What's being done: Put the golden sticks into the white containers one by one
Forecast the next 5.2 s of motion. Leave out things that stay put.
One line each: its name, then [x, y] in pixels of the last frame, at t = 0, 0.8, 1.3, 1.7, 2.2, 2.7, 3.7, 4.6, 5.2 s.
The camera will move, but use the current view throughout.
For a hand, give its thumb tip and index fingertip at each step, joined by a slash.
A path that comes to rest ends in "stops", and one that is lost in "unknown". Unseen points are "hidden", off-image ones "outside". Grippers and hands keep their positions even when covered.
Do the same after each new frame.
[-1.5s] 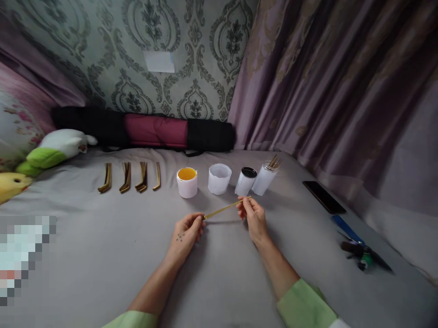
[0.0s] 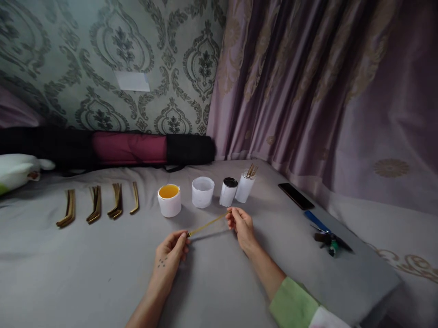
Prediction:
golden stick with bent tip: [207, 225] [231, 209] [254, 195] [266, 183] [274, 170] [274, 164] [260, 168] [255, 171] [254, 173]
right hand: [234, 208]/[229, 210] [258, 196]/[254, 198] [281, 182]/[276, 184] [294, 170]/[289, 173] [301, 157]/[296, 159] [299, 148]/[293, 152] [272, 154]/[268, 157] [260, 164]/[257, 167] [259, 167]/[258, 168]

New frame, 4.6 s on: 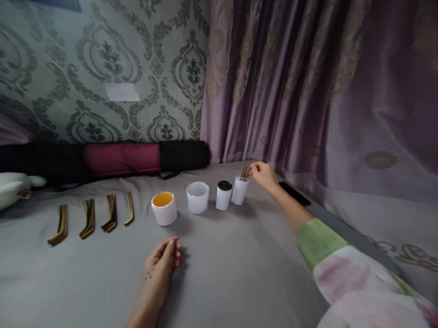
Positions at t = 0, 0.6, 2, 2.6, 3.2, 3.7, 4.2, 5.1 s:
right hand: [252, 165]/[249, 169] [251, 169]/[250, 169] [248, 171]/[248, 172] [250, 171]/[249, 171] [255, 170]/[252, 171] [256, 173]/[252, 174] [248, 184]/[246, 185] [208, 220]/[206, 225]

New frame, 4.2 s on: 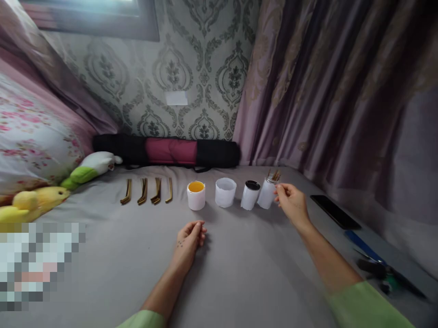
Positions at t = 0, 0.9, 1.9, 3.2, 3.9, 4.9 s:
left hand: [202, 222]/[204, 223] [201, 222]/[204, 223] [182, 213]/[184, 211] [169, 198]/[170, 198] stops
right hand: [278, 186]/[275, 188] [233, 212]/[230, 218] [229, 221]/[227, 226] stops

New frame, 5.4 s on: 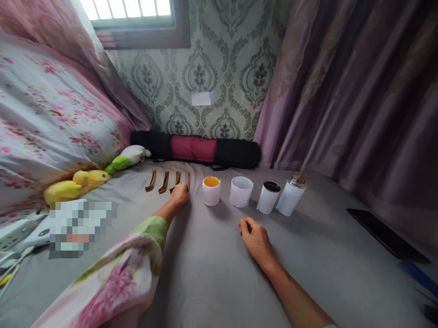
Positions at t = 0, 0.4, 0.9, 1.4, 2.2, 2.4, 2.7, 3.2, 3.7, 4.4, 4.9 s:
golden stick with bent tip: hidden [189, 182] [189, 181] [189, 181] [192, 186] [192, 187] [192, 190] [195, 196] [197, 201] [199, 190] [213, 188]
left hand: [185, 191]/[188, 190] [186, 190]/[189, 190] [186, 190]/[189, 190] [188, 188]/[189, 188] [194, 193]/[194, 192] [195, 198]/[195, 195] [197, 202]/[197, 199] [201, 209]/[202, 205] [205, 213]/[207, 210] [206, 212]/[210, 208] [210, 217]/[215, 210]

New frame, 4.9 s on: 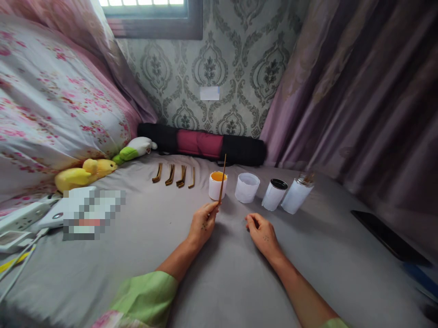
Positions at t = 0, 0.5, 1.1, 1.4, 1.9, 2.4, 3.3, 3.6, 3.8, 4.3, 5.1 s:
golden stick with bent tip: [222, 182] [242, 198] [244, 215] [246, 217] [252, 215] [253, 215] [257, 214] [257, 214] [254, 214] [250, 215] [244, 213]
left hand: [219, 210]/[223, 204] [222, 217]/[230, 212] [225, 224]/[233, 219] [225, 225]/[233, 220] [225, 221]/[232, 218] [226, 219]/[232, 220] [232, 219]/[234, 217] [232, 218]/[233, 219] [230, 218]/[232, 219] [226, 215]/[227, 217] [224, 213]/[224, 215]
right hand: [248, 217]/[245, 221] [248, 216]/[245, 216] [247, 215]/[245, 212] [248, 215]/[244, 214] [247, 215]/[244, 215] [248, 214]/[245, 214] [250, 214]/[246, 213] [250, 214]/[245, 214] [251, 213]/[246, 214] [257, 211]/[253, 212] [270, 207]/[264, 209]

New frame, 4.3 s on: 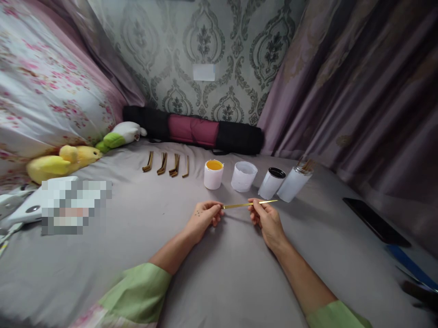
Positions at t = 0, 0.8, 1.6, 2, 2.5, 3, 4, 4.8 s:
golden stick with bent tip: [248, 205] [242, 203] [242, 204] [242, 204] [249, 204] [287, 197] [349, 173] [339, 162]
left hand: [222, 205]/[224, 206] [220, 203]/[221, 205] [221, 203]/[219, 205] [221, 204]/[219, 205] [218, 204]/[219, 205] [215, 204]/[216, 203] stops
right hand: [255, 200]/[250, 202] [269, 196]/[262, 198] [271, 197]/[267, 199] [272, 197]/[268, 199] [284, 197]/[280, 199] [328, 192]/[324, 194] [420, 166]/[406, 168] [390, 141]/[376, 145]

